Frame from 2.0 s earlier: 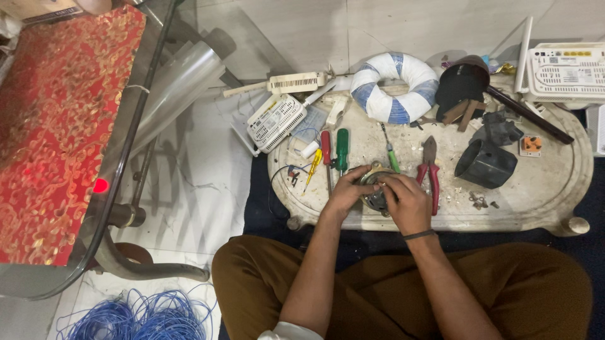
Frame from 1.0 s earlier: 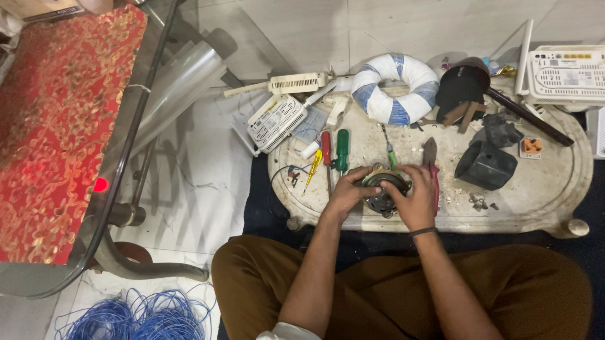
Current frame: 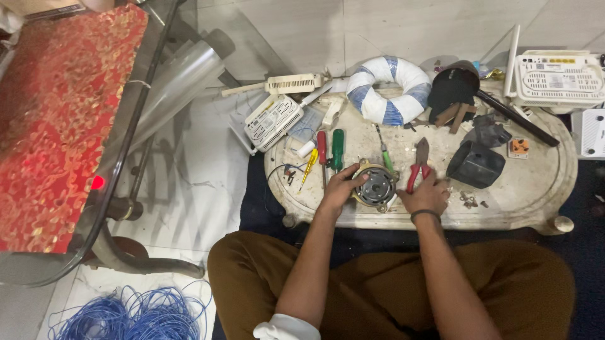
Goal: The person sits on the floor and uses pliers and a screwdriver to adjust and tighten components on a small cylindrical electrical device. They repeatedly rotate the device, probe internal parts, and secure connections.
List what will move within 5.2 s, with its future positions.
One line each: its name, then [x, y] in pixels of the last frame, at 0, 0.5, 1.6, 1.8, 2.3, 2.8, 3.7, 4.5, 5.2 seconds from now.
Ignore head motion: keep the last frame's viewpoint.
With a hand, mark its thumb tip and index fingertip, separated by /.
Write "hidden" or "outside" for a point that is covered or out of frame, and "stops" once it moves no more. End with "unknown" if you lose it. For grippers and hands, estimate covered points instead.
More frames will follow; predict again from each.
round black motor with white capacitor: [374, 186] [372, 184] [375, 185] [374, 184] [371, 184] [371, 183] [369, 180] [345, 162] [344, 161]
red-handled pliers: [421, 165] [406, 152] [393, 174] [401, 159] [411, 164] [410, 172] stops
left hand: [367, 178]/[359, 166] [362, 175]/[357, 163] [362, 174]/[362, 163] [363, 174]/[361, 162] [362, 171]/[359, 165] [362, 168]/[357, 164] [355, 166]/[352, 167] [317, 152]/[336, 146] [317, 153]/[331, 147]
right hand: [398, 195]/[435, 172] [399, 188]/[418, 148] [406, 199]/[406, 167] [407, 185]/[415, 153] [410, 188]/[425, 169] [410, 195]/[425, 178] [412, 182]/[428, 159] [382, 202]/[358, 191] [377, 186]/[377, 183]

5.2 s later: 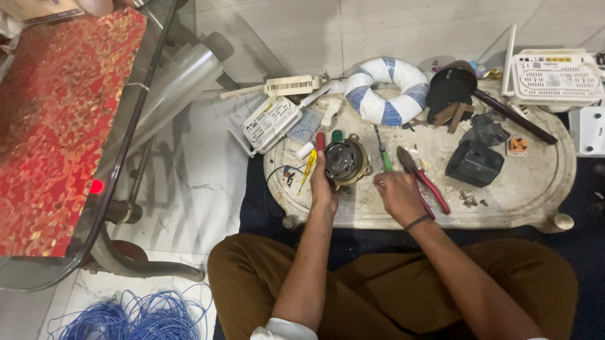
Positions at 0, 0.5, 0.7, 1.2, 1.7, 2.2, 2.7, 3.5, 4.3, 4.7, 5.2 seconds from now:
round black motor with white capacitor: [345, 161] [362, 170] [358, 168] [353, 167] [358, 167] stops
left hand: [318, 153]/[332, 147] [343, 158]/[350, 162] [339, 157]/[343, 157] [333, 157]/[340, 157] [340, 159]/[345, 159] stops
right hand: [378, 186]/[378, 184] [396, 171]/[392, 156] [391, 174]/[390, 158] [387, 194]/[376, 165] [385, 171]/[378, 166] [381, 174]/[376, 167] [381, 173]/[377, 166] [376, 175]/[373, 168] [376, 173]/[375, 164] [372, 178]/[369, 168] [374, 181]/[373, 172]

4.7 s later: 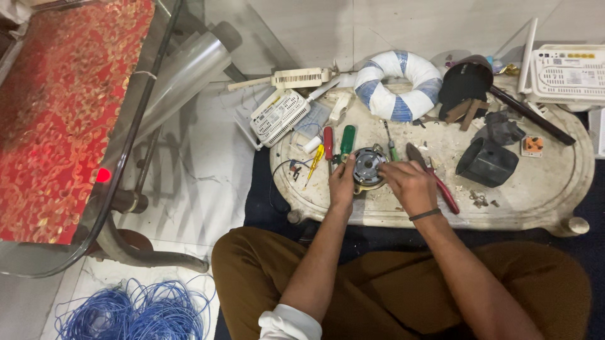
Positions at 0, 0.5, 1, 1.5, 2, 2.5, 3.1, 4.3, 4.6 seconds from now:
round black motor with white capacitor: [369, 168] [367, 167] [370, 165] [376, 164] [381, 158] [366, 168] [363, 167] [371, 177] [370, 177]
left hand: [352, 157]/[358, 159] [349, 157]/[355, 159] [348, 156]/[359, 158] [354, 155]/[363, 148] [356, 158]/[365, 154] [337, 156]/[359, 156] [343, 156]/[355, 154] [353, 168]/[360, 168] [351, 168]/[360, 167]
right hand: [381, 176]/[378, 165] [383, 178]/[383, 169] [387, 170]/[394, 157] [389, 178]/[389, 155] [388, 185]/[401, 143] [382, 192]/[372, 163] [378, 190]/[367, 166] [386, 190]/[385, 171] [381, 194]/[384, 175]

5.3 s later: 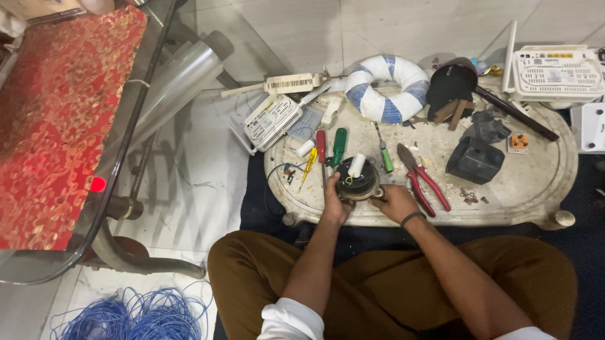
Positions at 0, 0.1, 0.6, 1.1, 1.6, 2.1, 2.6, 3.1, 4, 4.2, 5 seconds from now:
round black motor with white capacitor: [357, 178] [355, 178] [350, 174] [346, 172] [345, 170] [357, 171] [356, 176] [359, 178] [364, 175] stops
left hand: [336, 174]/[346, 170] [334, 174]/[344, 170] [329, 172]/[342, 168] [322, 172]/[336, 164] [321, 169]/[337, 161] [333, 169]/[348, 165] [334, 174]/[345, 170] [338, 178]/[343, 169] [351, 172]/[353, 165] [354, 172]/[353, 167] [354, 171]/[362, 173]
right hand: [371, 202]/[375, 197] [369, 200]/[372, 192] [371, 193]/[375, 188] [369, 192]/[376, 187] [371, 189]/[373, 183] [373, 188]/[384, 179] [383, 188]/[381, 178] [384, 177]/[378, 182] [385, 182]/[388, 181] [386, 181]/[392, 180] [385, 177]/[383, 180]

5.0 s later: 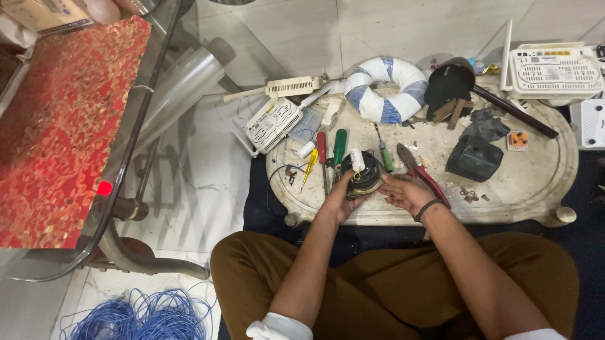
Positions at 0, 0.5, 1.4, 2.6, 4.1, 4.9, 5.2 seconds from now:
right hand: [384, 176]/[382, 179] [384, 176]/[383, 179] [387, 181]/[386, 177] [381, 167]/[380, 159] [377, 174]/[375, 165] stops

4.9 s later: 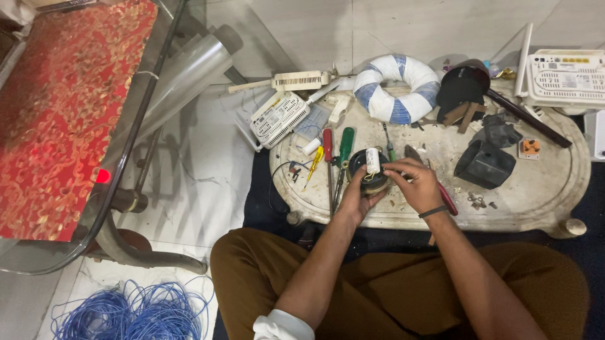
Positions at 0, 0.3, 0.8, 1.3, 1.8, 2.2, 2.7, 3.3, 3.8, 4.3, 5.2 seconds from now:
right hand: [386, 175]/[384, 166] [387, 174]/[384, 165] [387, 175]/[386, 166] [387, 175]/[387, 166] [386, 176]/[388, 167] [388, 176]/[385, 164] [383, 175]/[388, 166] [384, 180]/[385, 161] [386, 180]/[395, 161] [404, 184]/[405, 179] [400, 164]/[403, 158]

